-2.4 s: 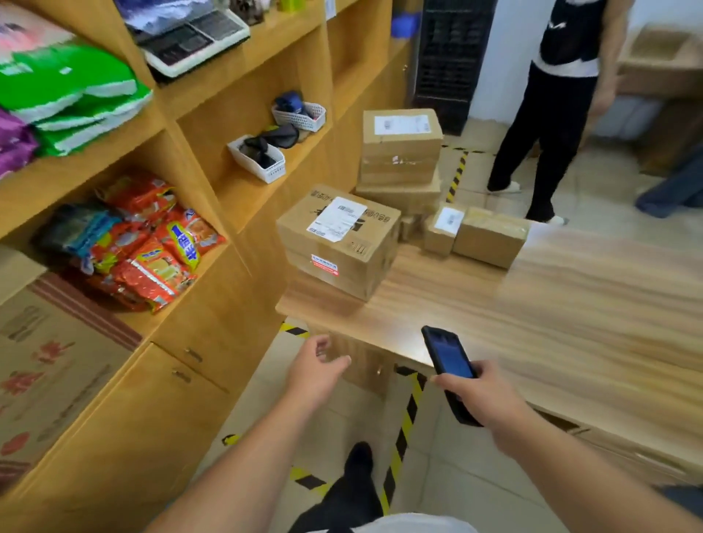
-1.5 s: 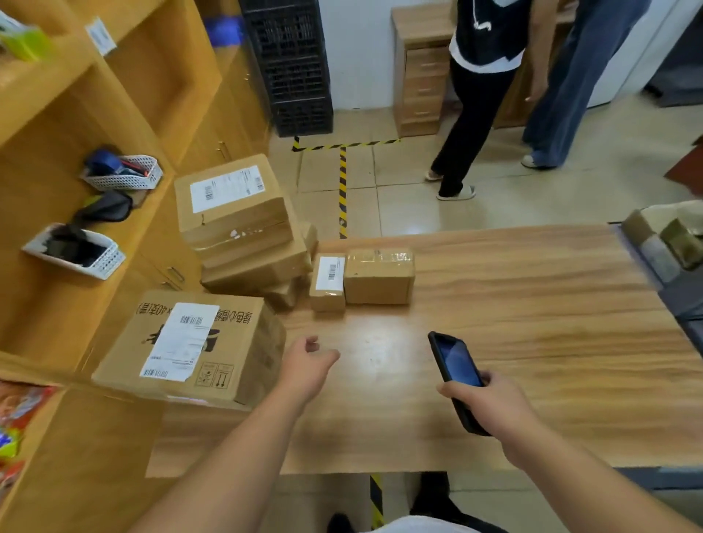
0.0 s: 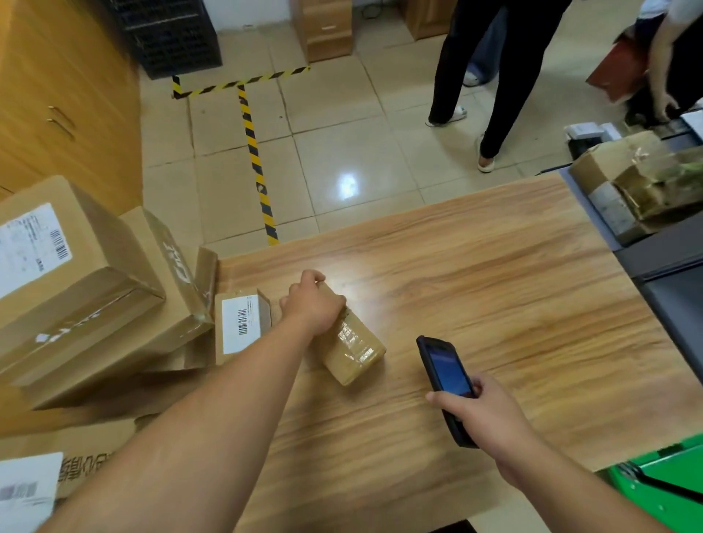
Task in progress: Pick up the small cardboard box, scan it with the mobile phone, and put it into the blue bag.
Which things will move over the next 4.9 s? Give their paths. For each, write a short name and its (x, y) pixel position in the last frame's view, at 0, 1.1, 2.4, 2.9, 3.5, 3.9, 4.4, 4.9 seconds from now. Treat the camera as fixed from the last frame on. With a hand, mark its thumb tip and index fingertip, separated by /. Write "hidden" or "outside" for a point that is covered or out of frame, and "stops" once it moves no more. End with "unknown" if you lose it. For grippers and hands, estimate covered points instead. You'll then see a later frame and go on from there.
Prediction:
black mobile phone: (449, 389) (400, 464) (385, 470) (367, 518) outside outside hidden hidden
small oblong taped cardboard box: (344, 340) (279, 408) (243, 464) outside hidden hidden hidden hidden
left hand: (339, 294)/(321, 278) (279, 368)/(272, 331) (246, 412)/(235, 367) outside outside unknown
right hand: (426, 397)/(447, 388) (382, 510)/(401, 451) (374, 520)/(390, 452) outside/(367, 495) outside outside unknown

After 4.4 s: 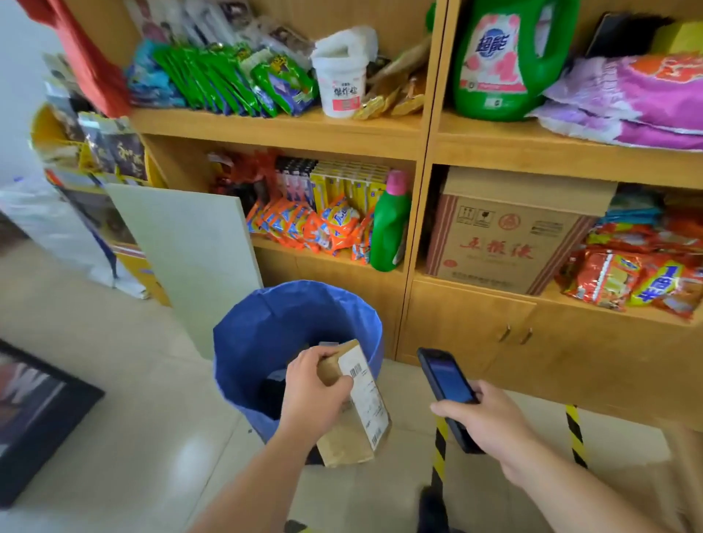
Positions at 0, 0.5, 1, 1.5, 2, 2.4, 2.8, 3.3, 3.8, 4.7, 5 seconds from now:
black mobile phone: (451, 397) (391, 309) (379, 283) (356, 288) (384, 306) (477, 348) (685, 528) outside outside hidden outside
small oblong taped cardboard box: (350, 404) (290, 310) (287, 270) (277, 285) (277, 285) hidden hidden hidden hidden hidden hidden
left hand: (344, 379)/(339, 351) (275, 329)/(257, 315) (278, 298)/(262, 287) (281, 298)/(274, 283) (318, 299)/(320, 283) (400, 302)/(404, 282) (545, 390)/(553, 364) outside outside outside outside
right hand: (427, 401)/(448, 393) (375, 319)/(391, 308) (365, 286)/(385, 278) (341, 292)/(359, 285) (366, 311)/(388, 306) (450, 345)/(478, 351) (641, 508)/(692, 528) outside outside unknown

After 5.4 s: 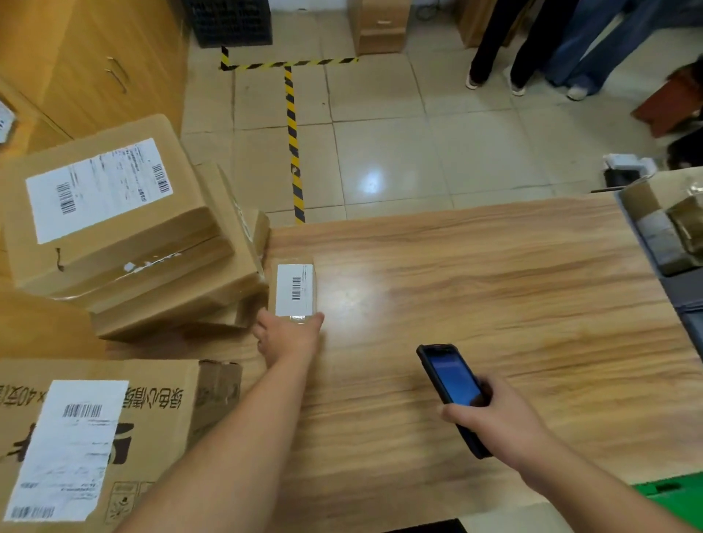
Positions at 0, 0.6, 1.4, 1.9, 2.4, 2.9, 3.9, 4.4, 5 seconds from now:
black mobile phone: (456, 396) (451, 404) (513, 494) outside outside outside outside outside hidden
tiny cardboard box with barcode label: (293, 292) (323, 314) (328, 386) (329, 450) (284, 481) (260, 489) outside outside hidden
left hand: (320, 315)/(265, 315) (332, 344)/(288, 314) (328, 447)/(265, 384) (337, 519)/(258, 470) outside/(211, 504) outside/(181, 514) outside unknown
right hand: (436, 412)/(458, 389) (428, 423)/(453, 390) outside/(509, 476) outside outside outside outside outside unknown

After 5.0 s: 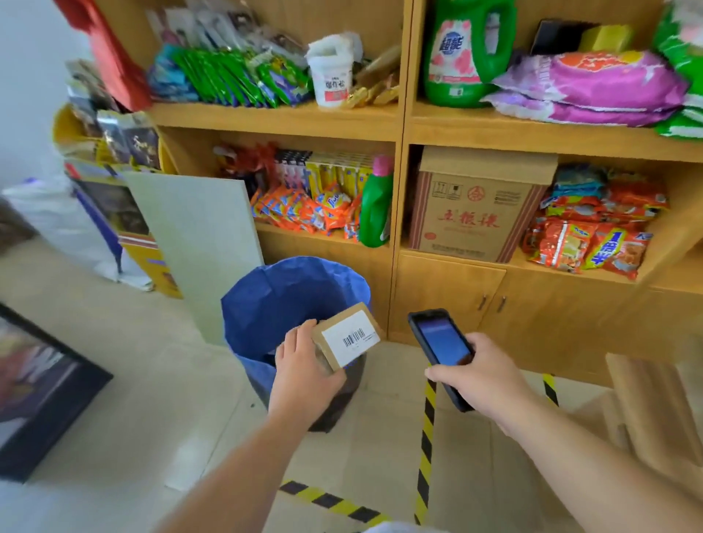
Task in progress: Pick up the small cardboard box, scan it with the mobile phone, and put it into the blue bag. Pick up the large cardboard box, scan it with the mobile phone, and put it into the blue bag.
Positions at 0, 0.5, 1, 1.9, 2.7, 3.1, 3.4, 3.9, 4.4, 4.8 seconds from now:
black mobile phone: (445, 355) (360, 306) (353, 255) (330, 241) (441, 278) (593, 361) outside outside outside outside
tiny cardboard box with barcode label: (347, 337) (264, 311) (244, 277) hidden hidden hidden hidden hidden hidden hidden
left hand: (341, 367)/(312, 321) (263, 338)/(232, 310) (255, 282)/(219, 289) (259, 259)/(244, 243) (382, 261)/(383, 235) (497, 309)/(506, 276) (578, 344)/(596, 309) (685, 358)/outside outside outside
right hand: (421, 371)/(447, 350) (342, 321)/(364, 301) (341, 265)/(357, 252) (315, 244)/(338, 238) (424, 286)/(446, 281) (564, 356)/(603, 367) (671, 416)/outside outside outside outside

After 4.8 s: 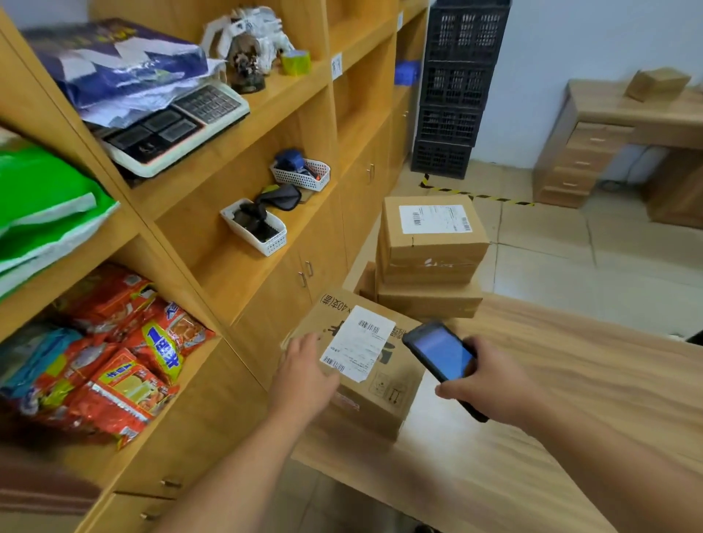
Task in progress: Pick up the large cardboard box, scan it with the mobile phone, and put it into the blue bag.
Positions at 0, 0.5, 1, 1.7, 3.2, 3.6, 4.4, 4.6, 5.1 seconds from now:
black mobile phone: (446, 364) (430, 301) (386, 285) (386, 289) (422, 357) (417, 386) outside outside hidden
large cardboard box with black print: (358, 358) (370, 359) (374, 362) (374, 362) (366, 377) (346, 416) outside outside outside
left hand: (334, 369)/(318, 331) (328, 332)/(318, 300) (311, 322)/(300, 293) (309, 314)/(303, 288) (306, 352)/(301, 345) (281, 429)/(271, 424) unknown
right hand: (439, 393)/(454, 356) (447, 321)/(433, 284) (402, 265)/(378, 257) (404, 271)/(376, 258) (398, 363)/(415, 358) (397, 405)/(405, 390) outside outside unknown

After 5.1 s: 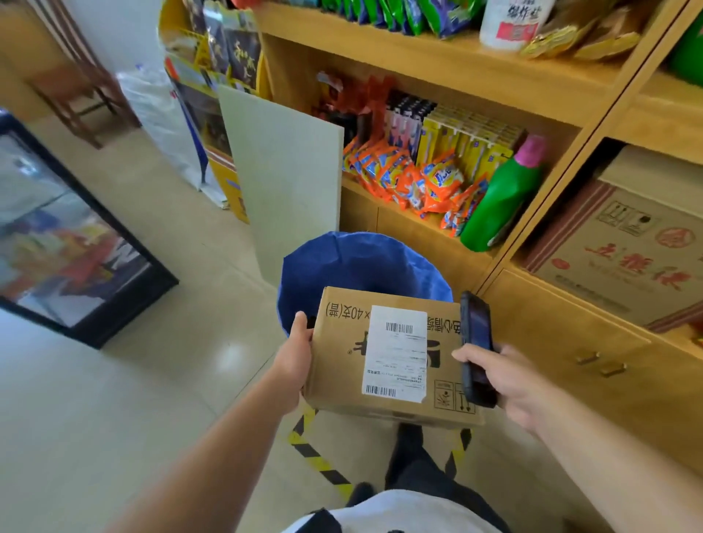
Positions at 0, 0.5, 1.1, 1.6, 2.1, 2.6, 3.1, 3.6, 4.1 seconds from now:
black mobile phone: (478, 348) (454, 264) (434, 248) (421, 256) (448, 286) (580, 390) outside outside outside
large cardboard box with black print: (394, 357) (390, 281) (349, 353) (349, 353) (349, 353) (349, 353) hidden hidden hidden
left hand: (300, 318)/(330, 336) (309, 255)/(336, 275) (306, 232)/(307, 243) (312, 226)/(309, 237) (361, 230)/(359, 231) (483, 283)/(481, 276) (696, 435)/(697, 436) outside outside
right hand: (449, 355)/(451, 350) (431, 269)/(439, 266) (410, 249)/(422, 252) (396, 257)/(411, 261) (423, 282)/(451, 285) (544, 382)/(569, 387) outside outside outside

